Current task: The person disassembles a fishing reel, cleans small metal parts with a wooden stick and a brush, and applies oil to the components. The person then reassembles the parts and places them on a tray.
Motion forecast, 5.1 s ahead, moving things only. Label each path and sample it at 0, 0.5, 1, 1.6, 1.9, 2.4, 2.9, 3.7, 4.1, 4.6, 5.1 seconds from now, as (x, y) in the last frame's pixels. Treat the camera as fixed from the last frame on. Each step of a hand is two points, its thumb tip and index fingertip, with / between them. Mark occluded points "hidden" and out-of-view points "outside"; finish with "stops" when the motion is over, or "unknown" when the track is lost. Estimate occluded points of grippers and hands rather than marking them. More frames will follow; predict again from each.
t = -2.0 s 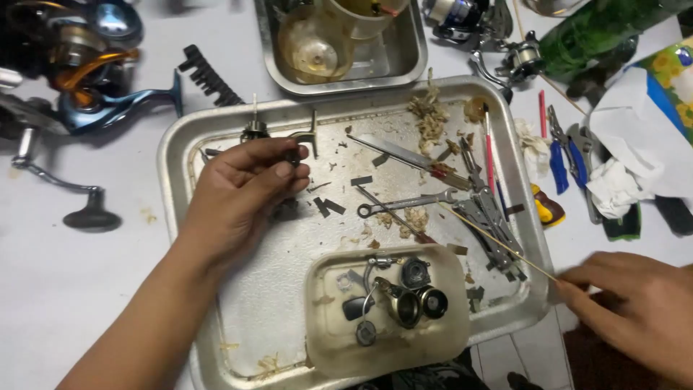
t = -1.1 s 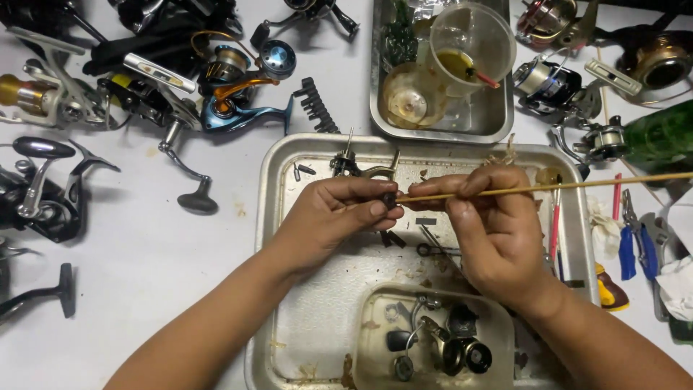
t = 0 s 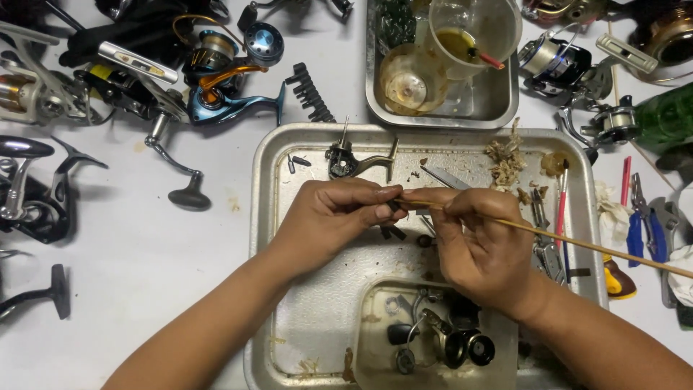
long wooden stick: (547, 234) (546, 225) (545, 271) (551, 243) (550, 250) (549, 260) (552, 245) (557, 303) (554, 276) (512, 175) (492, 243)
small dark round reel part: (394, 205) (390, 200) (394, 207) (388, 199) (392, 201) (395, 207) (387, 206) (390, 214) (393, 213) (386, 196) (422, 221)
left hand: (391, 217)/(401, 195) (384, 210)/(393, 187) (389, 220)/(395, 203) (381, 207)/(391, 187) (382, 208)/(393, 191) (388, 217)/(399, 198) (381, 214)/(394, 195) (383, 224)/(392, 199) (389, 226)/(394, 201) (380, 205)/(388, 183) (422, 235)/(425, 213)
right hand: (435, 214)/(456, 212) (444, 214)/(467, 214) (436, 230)/(454, 234) (446, 218)/(474, 220) (441, 222)/(466, 223) (429, 220)/(448, 221) (442, 228)/(462, 226) (443, 246)/(456, 248) (441, 241)/(452, 244) (493, 190)/(501, 147) (521, 282)/(520, 242)

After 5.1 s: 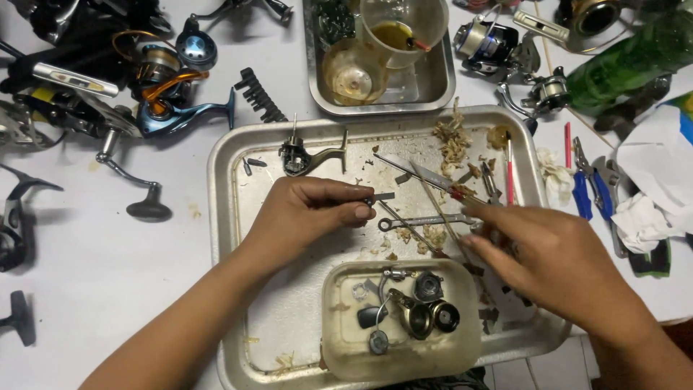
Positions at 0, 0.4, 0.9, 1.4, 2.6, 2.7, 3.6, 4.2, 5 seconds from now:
long wooden stick: (443, 216) (447, 230) (453, 249) stops
small dark round reel part: (368, 202) (395, 205) (378, 185) (293, 191) (345, 157) (346, 156) hidden hidden hidden
left hand: (368, 213)/(373, 194) (397, 212)/(400, 176) (371, 188)/(380, 172) (280, 174)/(279, 160) (325, 167)/(325, 131) (326, 169)/(326, 131) (331, 153)/(329, 113) (299, 149)/(304, 134) (282, 131)/(284, 114)
right hand: (469, 248)/(465, 211) (403, 221)/(401, 201) (379, 199)/(381, 185) (298, 201)/(297, 180) (343, 162)/(348, 154) (345, 160)/(349, 154) (409, 26)/(416, 22) outside (398, 150)/(395, 135)

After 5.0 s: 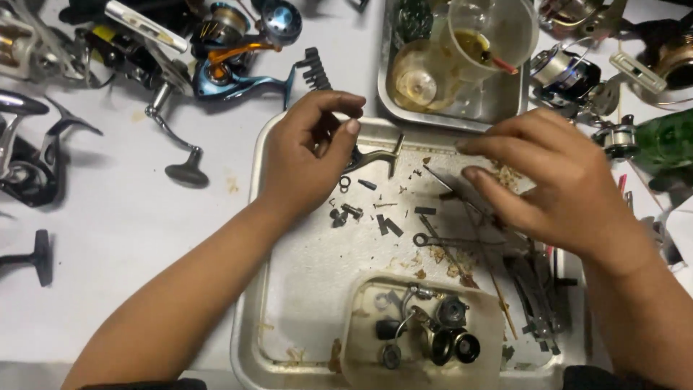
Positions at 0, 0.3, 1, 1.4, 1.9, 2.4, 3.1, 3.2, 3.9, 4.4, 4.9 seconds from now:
small hollow metal pinion gear: (356, 213) (356, 213) (356, 213) (362, 207) (366, 207) (372, 197) (390, 186) (391, 184) (393, 180) (398, 176) (384, 184)
short brass shaft: (348, 208) (348, 208) (348, 208) (350, 209) (356, 208) (357, 200) (355, 189) (353, 188) (357, 192) (351, 201) (357, 188)
left hand: (353, 126)/(359, 108) (364, 139)/(368, 105) (321, 177)/(326, 160) (337, 194)/(343, 179) (353, 220)/(352, 201) (350, 208)/(342, 205) (349, 199)/(352, 188) (347, 197)/(349, 189) (350, 203)/(358, 185) (328, 207)/(333, 215) (348, 191)/(354, 184)
right hand: (467, 171)/(466, 155) (403, 208)/(398, 197) (354, 225)/(365, 206) (363, 211)/(370, 196) (366, 212)/(373, 197) (377, 203)/(377, 192) (394, 191)/(386, 180) (396, 190)/(387, 181) (400, 185)/(384, 183) (407, 178)/(389, 178) (386, 194)/(384, 180)

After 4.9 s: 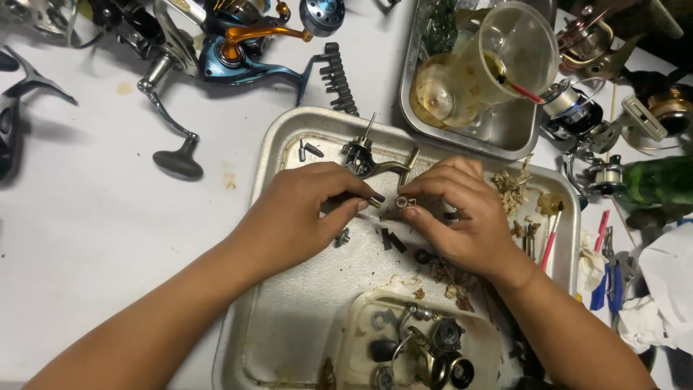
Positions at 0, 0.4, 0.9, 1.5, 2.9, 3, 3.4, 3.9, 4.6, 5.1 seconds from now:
red-handled brush: (522, 91) (522, 91) (522, 91) hidden (567, 45) (566, 40) (558, 36) (614, 53) (573, 90) (566, 96)
small hollow metal pinion gear: (402, 202) (398, 204) (421, 193) (555, 110) (457, 69) (457, 74) (457, 72) (467, 57) (483, 68) (482, 70)
short brass shaft: (374, 203) (365, 210) (356, 219) (346, 229) stops
left hand: (363, 206)/(370, 198) (354, 211)/(363, 205) (388, 204)/(395, 185) (555, 105)/(565, 80) (452, 75)/(463, 59) (452, 79)/(462, 61) (451, 79)/(461, 62) (465, 60)/(469, 54) (483, 65)/(482, 68) (484, 69)/(485, 64)
right hand: (403, 212)/(401, 197) (396, 212)/(405, 197) (421, 205)/(420, 188) (564, 122)/(566, 92) (566, 36)/(566, 38) (572, 26)/(572, 32) (548, 39)/(569, 20) (638, 51)/(637, 39) (600, 97)/(598, 88) (592, 98)/(590, 94)

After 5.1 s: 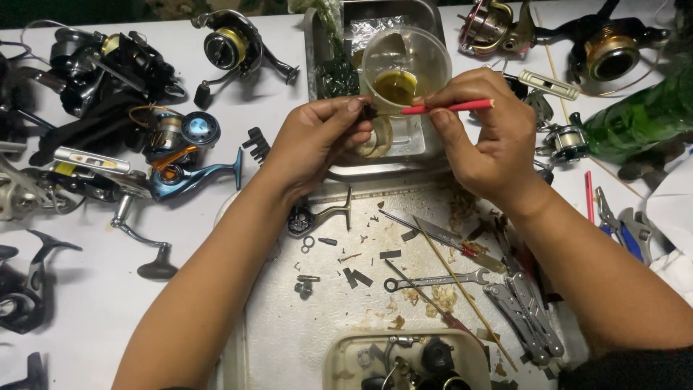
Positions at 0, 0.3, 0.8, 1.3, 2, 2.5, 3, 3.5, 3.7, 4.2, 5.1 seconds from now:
red-handled brush: (429, 108) (429, 108) (444, 90) (449, 90) (428, 109) (421, 112) (423, 117) (438, 99) (431, 102) (433, 98) (439, 103)
right hand: (436, 110)/(435, 105) (438, 109)/(436, 105) (456, 89)/(454, 82) (464, 89)/(460, 83) (439, 115)/(434, 106) (425, 124)/(422, 110) (428, 124)/(432, 116) (445, 103)/(448, 95) (439, 108)/(438, 101) (444, 102)/(445, 94) (451, 107)/(452, 99)

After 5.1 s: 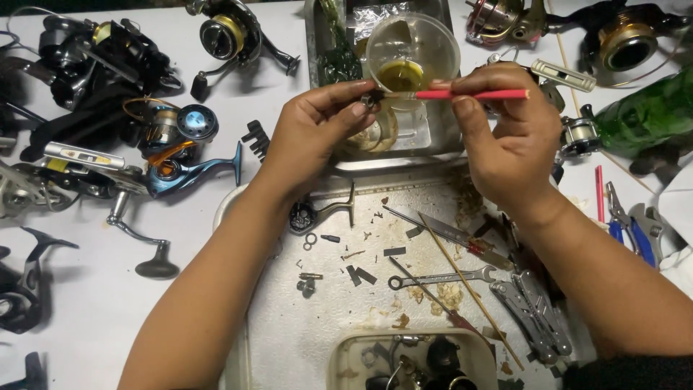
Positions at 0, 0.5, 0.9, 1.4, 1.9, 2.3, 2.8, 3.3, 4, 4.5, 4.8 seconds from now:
red-handled brush: (447, 94) (445, 94) (447, 96) (455, 82) (469, 66) (432, 78) (426, 91) (425, 96) stops
small hollow metal pinion gear: (367, 102) (364, 96) (361, 92) (360, 93) (360, 95) (365, 104) (372, 109) (359, 104) (280, 218) (285, 218) (355, 250)
short brass shaft: (312, 276) (312, 276) (312, 276) (312, 276) (312, 276) (312, 276) (312, 276) (312, 276) (305, 276) (319, 262) (368, 247)
left hand: (366, 112)/(371, 86) (359, 107)/(367, 83) (356, 105)/(365, 85) (355, 102)/(366, 87) (355, 105)/(365, 88) (359, 114)/(368, 94) (367, 121)/(373, 99) (354, 115)/(359, 93) (276, 230)/(277, 203) (283, 229)/(286, 201) (312, 264)/(315, 241)
right hand: (461, 99)/(462, 91) (455, 98)/(456, 91) (457, 102)/(457, 93) (465, 86)/(468, 78) (480, 70)/(482, 62) (434, 89)/(431, 73) (441, 88)/(446, 65) (494, 63)/(502, 43) (318, 285)/(317, 268) (327, 273)/(330, 260) (369, 251)/(370, 247)

